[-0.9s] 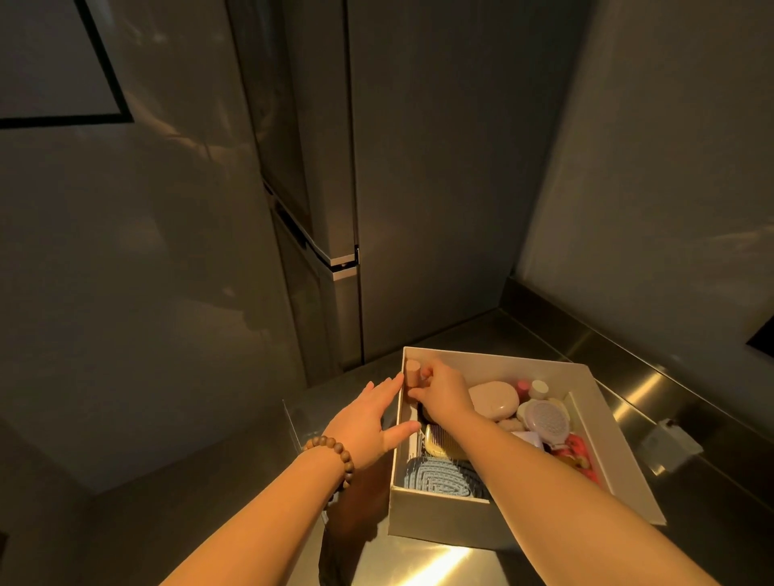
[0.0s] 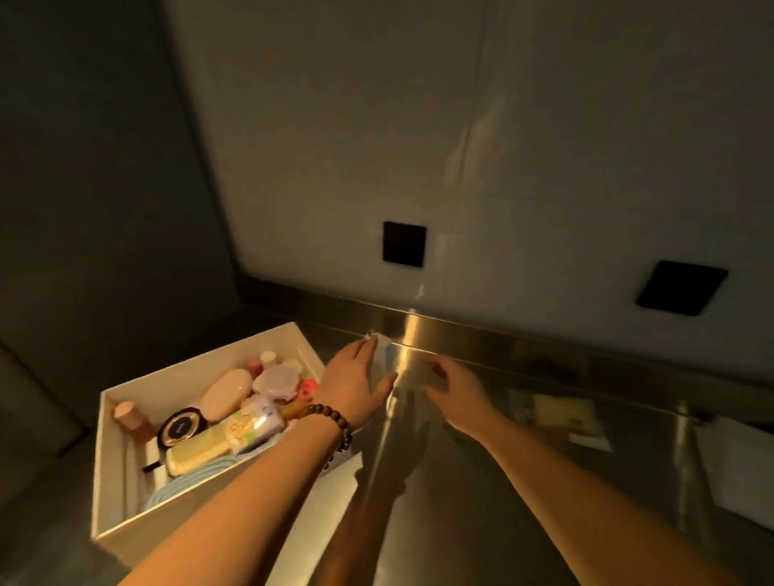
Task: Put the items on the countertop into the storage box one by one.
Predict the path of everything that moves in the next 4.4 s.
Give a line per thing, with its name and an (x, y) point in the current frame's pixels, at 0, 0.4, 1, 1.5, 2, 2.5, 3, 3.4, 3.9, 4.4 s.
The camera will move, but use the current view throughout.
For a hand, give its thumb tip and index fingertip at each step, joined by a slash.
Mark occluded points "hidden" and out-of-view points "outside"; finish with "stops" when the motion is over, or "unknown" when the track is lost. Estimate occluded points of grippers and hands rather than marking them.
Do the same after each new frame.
white storage box: (212, 441) (212, 441) (212, 441) (212, 441) (212, 441) (212, 441) (212, 441) (212, 441) (212, 441) (239, 431)
small white carton: (383, 353) (383, 353) (377, 343) (382, 335) (258, 320) (109, 418) (120, 425) (141, 457) (141, 468) hidden
clear bag with yellow item: (561, 417) (557, 405) (470, 370) (448, 379) (355, 332) (189, 440) (171, 433) stops
left hand: (394, 368)/(375, 330) (483, 401)/(463, 363) (403, 349)/(350, 331) (395, 338)/(374, 327) (273, 325)/(250, 297) (129, 432)/(113, 393) (136, 441)/(112, 391) (112, 465)/(95, 418) (111, 463)/(98, 419) (173, 433)/(120, 398)
right hand: (421, 389)/(422, 361) (534, 420)/(552, 391) (437, 405)/(455, 361) (441, 403)/(448, 368) (357, 358)/(361, 317) (211, 457)/(203, 402) (106, 440)/(104, 401) (129, 480)/(128, 443) (132, 490)/(121, 446) (267, 392)/(280, 330)

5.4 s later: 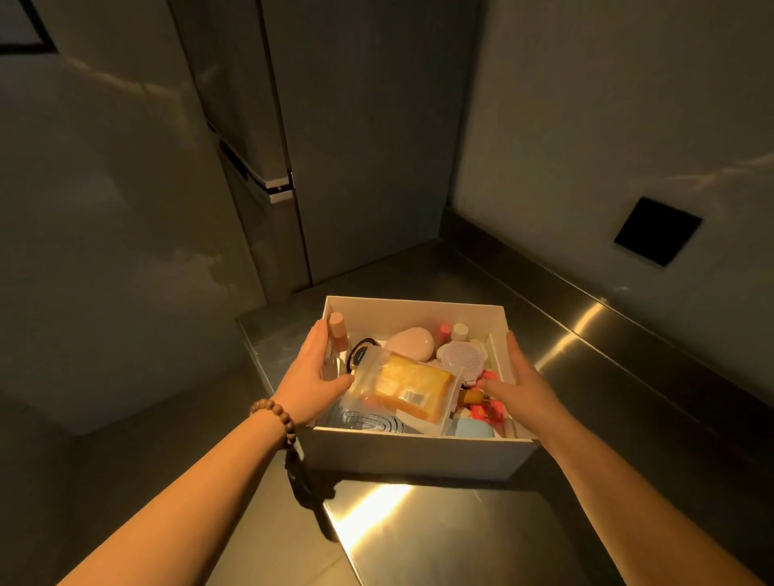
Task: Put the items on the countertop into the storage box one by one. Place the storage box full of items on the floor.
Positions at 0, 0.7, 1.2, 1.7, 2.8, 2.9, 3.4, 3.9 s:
white storage box: (417, 387) (401, 387) (147, 385) outside (146, 388) (156, 398) (175, 404) (168, 401)
left hand: (360, 368)/(343, 315) (328, 363)/(303, 312) (77, 381)/(24, 331) outside (116, 402)/(97, 383) (126, 410)/(111, 394) (153, 412)/(137, 399) (163, 421)/(133, 409)
right hand: (464, 367)/(488, 325) (446, 363)/(477, 305) (186, 349)/(214, 290) (14, 361)/(58, 299) (176, 382)/(175, 355) (182, 390)/(184, 365) (193, 397)/(201, 372) (188, 411)/(198, 379)

